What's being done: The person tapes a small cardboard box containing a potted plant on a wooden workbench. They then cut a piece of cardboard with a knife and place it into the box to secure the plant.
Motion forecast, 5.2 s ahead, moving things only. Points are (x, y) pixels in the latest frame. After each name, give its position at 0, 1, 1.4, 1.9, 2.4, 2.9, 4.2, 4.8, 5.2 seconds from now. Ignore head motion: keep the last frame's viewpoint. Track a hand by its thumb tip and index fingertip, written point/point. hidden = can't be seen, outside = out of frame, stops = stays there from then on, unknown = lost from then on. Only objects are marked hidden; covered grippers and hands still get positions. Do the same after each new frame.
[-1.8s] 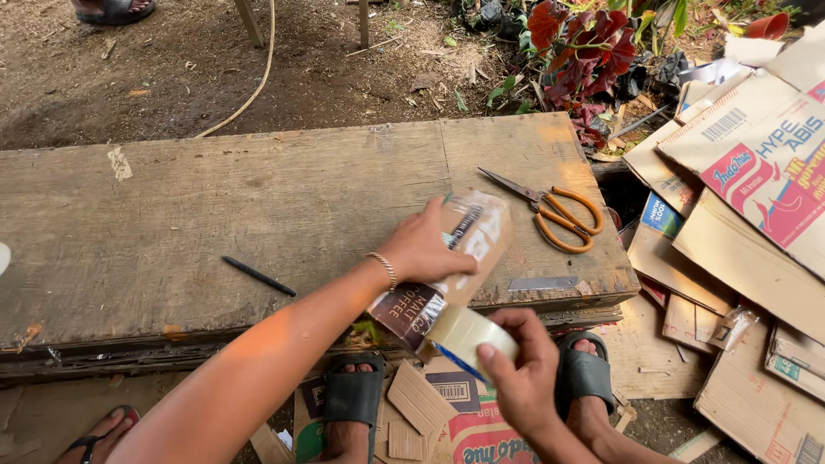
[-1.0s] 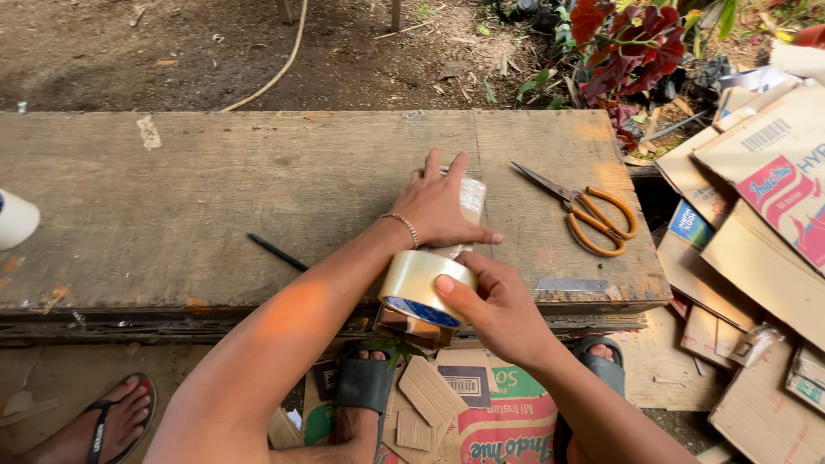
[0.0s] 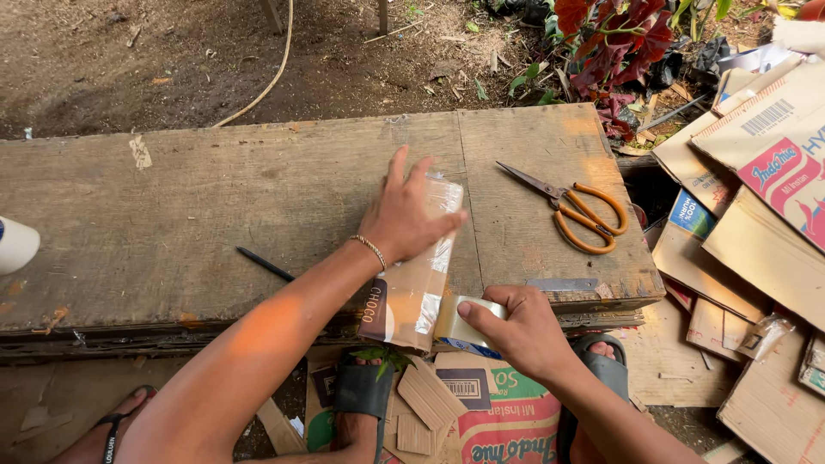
small cardboard box with a plant inside: (415, 267) (402, 263) (424, 262) (412, 263) (412, 269) (411, 272) (398, 267) (385, 269) (419, 253)
roll of clear tape with blue core: (474, 326) (459, 321) (425, 304) (393, 312) (449, 310) (480, 325) (437, 303) (451, 311) (440, 293)
left hand: (461, 218)/(429, 154) (436, 248)/(388, 171) (423, 235)/(388, 175) (439, 254)/(416, 174) (449, 259)/(417, 175) (448, 262)/(416, 176) (434, 247)/(394, 170) (417, 240)/(378, 175) (418, 215)/(392, 164)
right hand: (466, 307)/(485, 334) (455, 300)/(470, 326) (419, 274)/(435, 285) (375, 284)/(418, 301) (426, 285)/(453, 301) (462, 304)/(482, 322) (413, 279)/(438, 297) (428, 283)/(460, 308) (408, 244)/(447, 271)

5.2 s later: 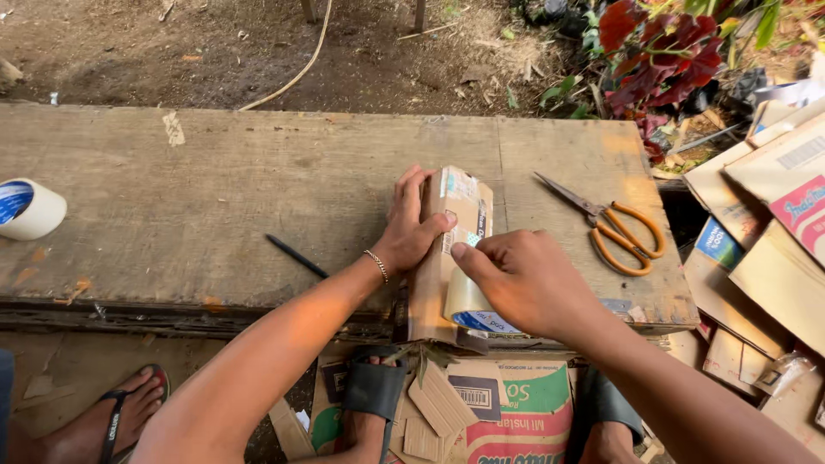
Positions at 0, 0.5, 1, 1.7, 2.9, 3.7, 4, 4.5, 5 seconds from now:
small cardboard box with a plant inside: (449, 258) (436, 256) (422, 257) (416, 268) (470, 236) (463, 237) stops
roll of clear tape with blue core: (482, 302) (445, 289) (415, 299) (490, 325) (443, 325) (437, 321) (441, 316) (455, 330) (458, 333)
thin metal knife blade: (615, 307) (615, 307) (615, 307) (615, 307) (615, 307) (575, 294) (566, 291) (531, 267) (460, 298)
left hand: (453, 219)/(431, 166) (458, 201)/(436, 159) (461, 244)/(417, 170) (456, 244)/(411, 169) (471, 240)/(417, 183) (414, 299)/(363, 290) (427, 308)/(399, 295) (456, 316)/(429, 290) (452, 317)/(432, 292)
right hand: (455, 249)/(489, 280) (432, 270)/(436, 277) (407, 284)/(426, 295) (476, 310)/(504, 325) (448, 308)/(443, 314) (555, 286)/(553, 275) (589, 295)/(597, 284) (554, 266)/(550, 255) (491, 283)/(462, 277)

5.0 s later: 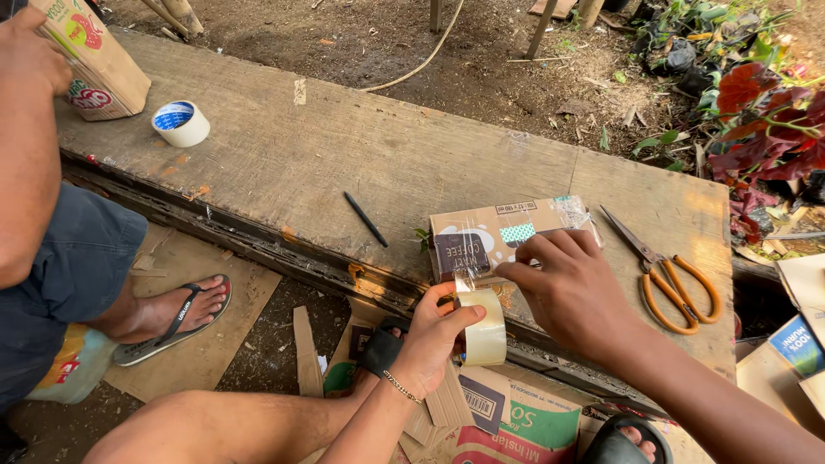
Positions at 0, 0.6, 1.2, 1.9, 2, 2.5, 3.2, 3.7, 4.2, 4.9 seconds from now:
small cardboard box with a plant inside: (509, 240) (509, 240) (509, 240) (510, 241) (509, 240) (509, 238) (549, 214) (609, 234) (584, 212) (585, 218)
roll of clear tape with blue core: (480, 327) (477, 325) (476, 325) (475, 367) (471, 381) (391, 258) (440, 139) (482, 205) (494, 204) (494, 204)
thin metal knife blade: (487, 278) (487, 275) (536, 303) hidden hidden hidden (550, 304) stops
left hand: (479, 309)/(468, 286) (476, 310)/(463, 289) (478, 313)/(464, 288) (482, 358)/(478, 316) (478, 381)/(482, 337) (400, 249)/(421, 223) (421, 154)/(433, 110) (466, 224)/(501, 176) (596, 212)/(592, 136) (582, 233)/(592, 143)
right hand: (522, 286)/(497, 272) (530, 273)/(512, 263) (547, 285)/(552, 280) (453, 271)/(453, 209) (450, 282)/(449, 214) (445, 273)/(446, 210) (508, 260)/(554, 167) (596, 251)/(621, 220) (547, 337)/(566, 303) (580, 368)/(620, 315)

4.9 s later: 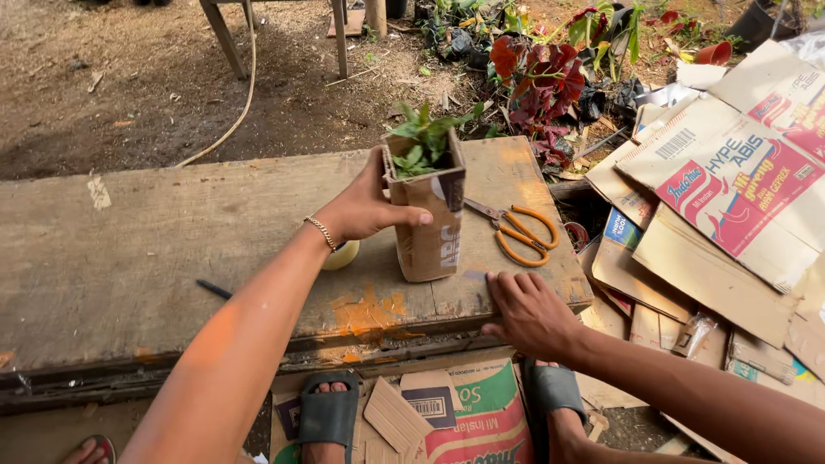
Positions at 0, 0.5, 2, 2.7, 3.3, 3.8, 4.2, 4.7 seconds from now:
small cardboard box with a plant inside: (427, 209) (435, 230) (454, 246) (476, 303) (449, 240) (461, 220) (457, 228) (457, 228)
left hand: (426, 224)/(405, 145) (435, 257)/(407, 162) (451, 293)/(416, 201) (465, 349)/(441, 255) (439, 307)/(403, 220) (450, 282)/(404, 207) (439, 294)/(403, 255) (419, 379)/(427, 343)
right hand: (483, 331)/(492, 273) (467, 288)/(481, 213) (468, 285)/(492, 186) (484, 348)/(503, 248) (456, 293)/(460, 240) (467, 269)/(473, 223) (469, 299)/(481, 276) (466, 406)/(445, 378)

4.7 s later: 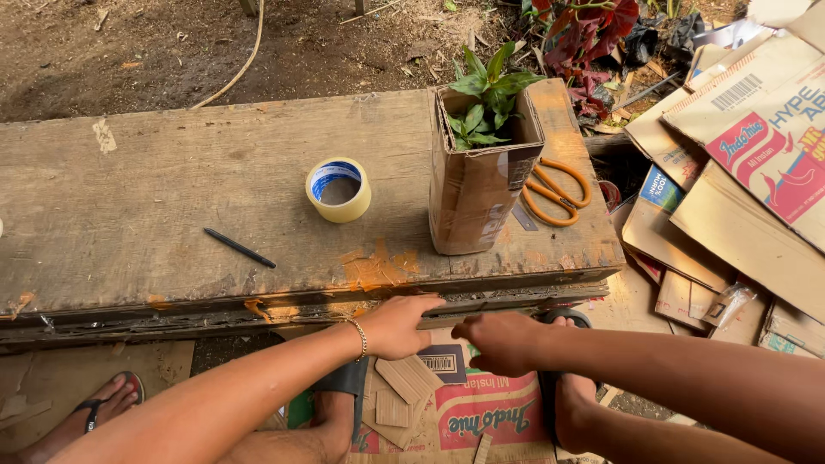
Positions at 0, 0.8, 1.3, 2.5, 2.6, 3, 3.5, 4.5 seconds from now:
dark cardboard strip with barcode: (441, 363) (465, 362) (534, 97) (536, 61) (544, 62) (542, 25) (488, 39) (482, 34)
left hand: (431, 337)/(441, 300) (422, 235)/(420, 220) (420, 43)/(439, 22) (481, 212)/(449, 96) (479, 215)/(442, 98) (480, 177)/(429, 75) (470, 175)/(422, 71) (466, 177)/(411, 70)
right hand: (478, 364)/(459, 337) (513, 385)/(465, 351) (573, 172)/(591, 53) (606, 80)/(589, 70) (611, 77)/(597, 72) (602, 77)/(588, 81) (535, 110)/(524, 119) (530, 112)/(518, 128)

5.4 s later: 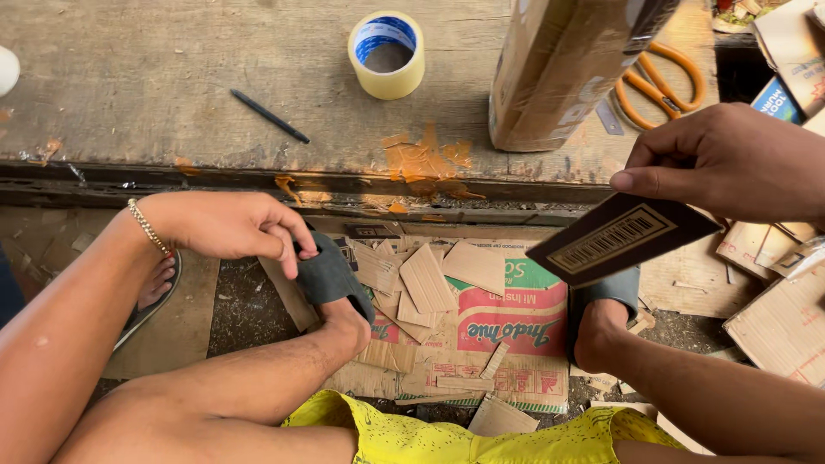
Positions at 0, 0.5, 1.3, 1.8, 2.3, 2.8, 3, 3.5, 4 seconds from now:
dark cardboard strip with barcode: (619, 237) (566, 317) (551, 329) hidden hidden hidden hidden hidden hidden
plain brown square cardboard piece: (476, 266) (476, 266) (483, 275) (555, 150) (599, 108) (611, 98) (625, 85) (599, 81) (596, 75)
left hand: (286, 251)/(313, 254) (353, 291)/(392, 253) (474, 130)/(487, 97) outside (546, 57)/(528, 79) (557, 21)/(519, 67) (556, 41)/(543, 62) (521, 35)/(512, 35) (528, 32)/(521, 25)
right hand: (616, 187)/(633, 194) (566, 276)/(573, 271) (446, 307)/(459, 245) (637, 110)/(645, 90) (714, 72)/(702, 30) (729, 50)/(720, 9) (749, 28)/outside (707, 48)/(690, 21) (697, 38)/(696, 9)

